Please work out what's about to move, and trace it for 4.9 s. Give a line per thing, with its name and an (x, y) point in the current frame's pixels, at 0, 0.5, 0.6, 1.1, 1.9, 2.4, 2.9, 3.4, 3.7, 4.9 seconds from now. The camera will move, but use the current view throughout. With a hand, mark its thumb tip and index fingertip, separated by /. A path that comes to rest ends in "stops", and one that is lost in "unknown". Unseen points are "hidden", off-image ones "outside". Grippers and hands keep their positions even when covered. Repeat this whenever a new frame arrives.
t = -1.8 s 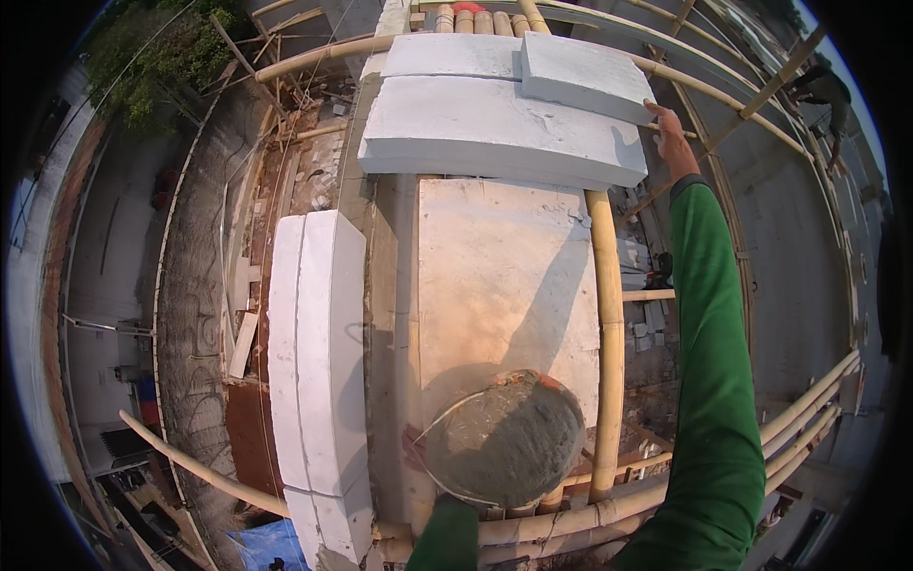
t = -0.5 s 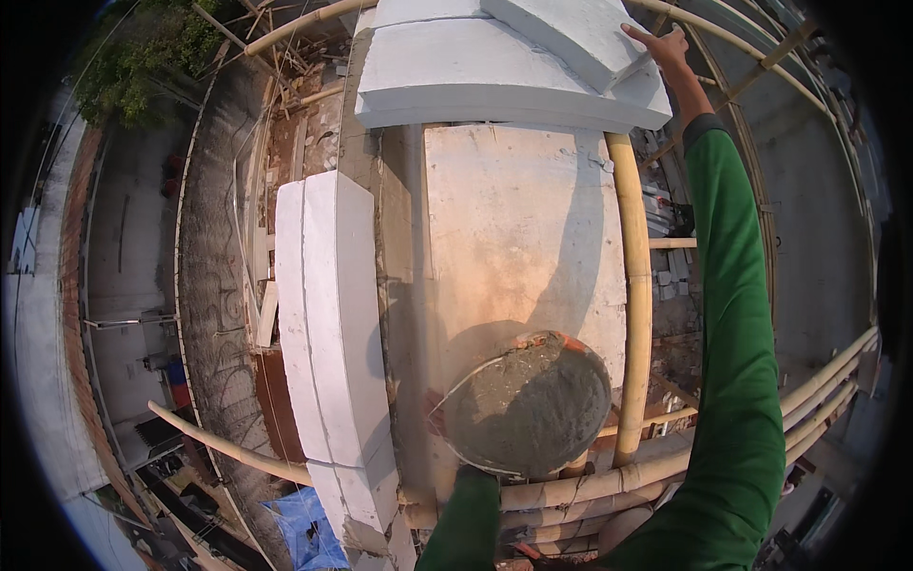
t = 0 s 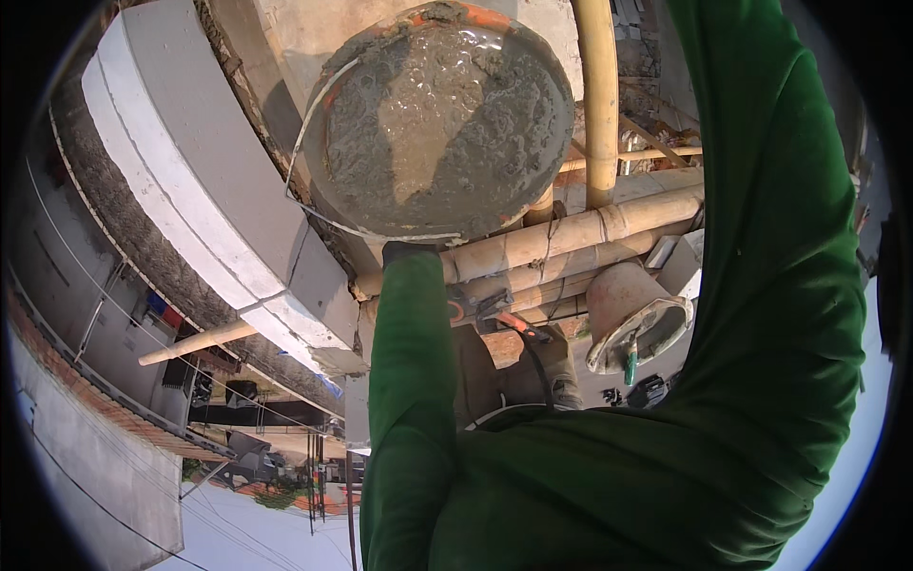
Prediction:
white concrete block: hidden hidden hidden hidden (737, 37) (581, 405) (538, 421) (432, 516) (315, 511) (389, 425)

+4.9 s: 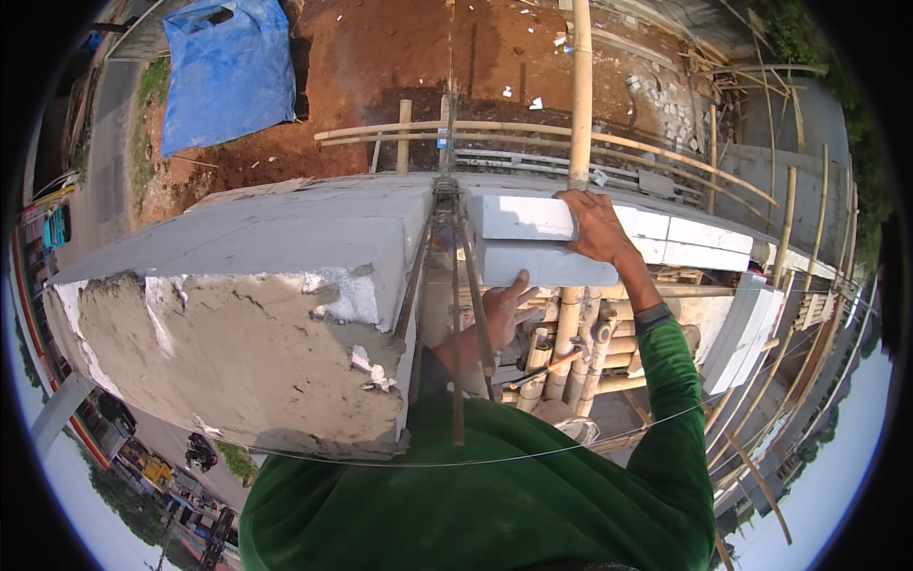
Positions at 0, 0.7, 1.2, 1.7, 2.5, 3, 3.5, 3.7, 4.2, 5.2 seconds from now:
white concrete block: (546, 264) (536, 266) (538, 256) (531, 243) (518, 225) (522, 236) (534, 246) (535, 244) (551, 253) (553, 251)
left hand: (526, 275)/(525, 280) (516, 270)/(516, 274) (494, 272)/(486, 268) (480, 213)/(448, 194) (481, 204)/(460, 199) (480, 204)/(467, 207) (483, 210)/(476, 216) (486, 211)/(470, 196) (541, 286)/(556, 246) (528, 263)/(559, 244)
right hand: (573, 246)/(562, 200) (554, 245)/(559, 204) (548, 234)/(582, 211) (548, 229)/(587, 224) (556, 284)/(570, 282) (577, 271)/(579, 260) (573, 264)/(577, 261) (570, 263)/(578, 264) (543, 364)/(550, 377) (539, 354)/(540, 361)

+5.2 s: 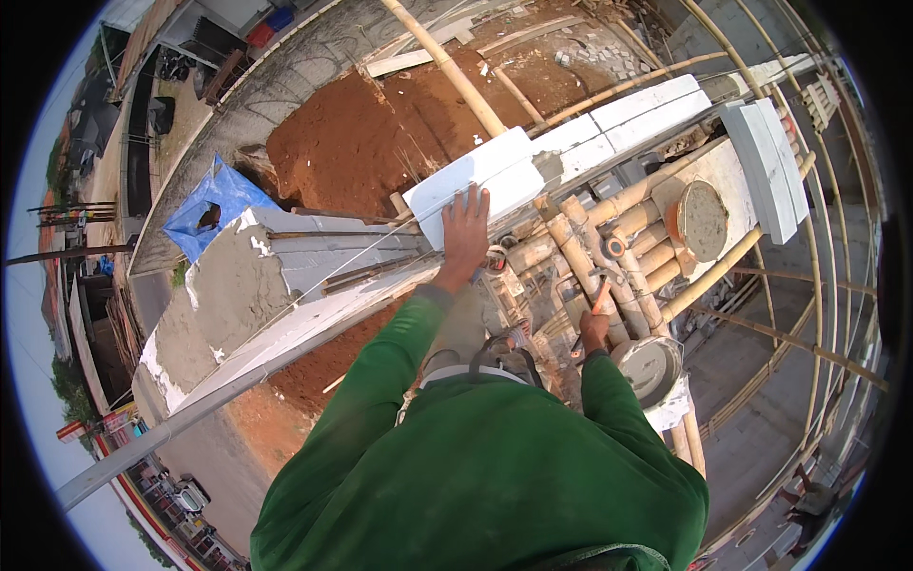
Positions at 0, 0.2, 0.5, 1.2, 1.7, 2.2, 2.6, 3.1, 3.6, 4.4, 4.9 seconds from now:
hammer with orange and black handle: (599, 300) (605, 300) (559, 258) (493, 194) (499, 198) (485, 188) (503, 197) (508, 222) (600, 302) (595, 310) (594, 311)
left hand: (476, 223)/(484, 192) (475, 224)/(482, 192) (473, 224)/(480, 192) (480, 219)/(480, 191) (477, 219)/(480, 191) (478, 220)/(480, 192) (473, 222)/(479, 188) (471, 219)/(475, 185) (466, 219)/(472, 183) (467, 217)/(470, 183) (469, 313)/(466, 292)
right hand: (587, 313)/(596, 320) (592, 309)/(599, 320) (553, 273)/(557, 278) (495, 219)/(503, 224) (500, 222)/(509, 230) (493, 210)/(505, 219) (508, 225)/(515, 231) (513, 250)/(522, 255) (587, 311)/(587, 317) (566, 334)/(574, 328) (523, 399)/(526, 398)

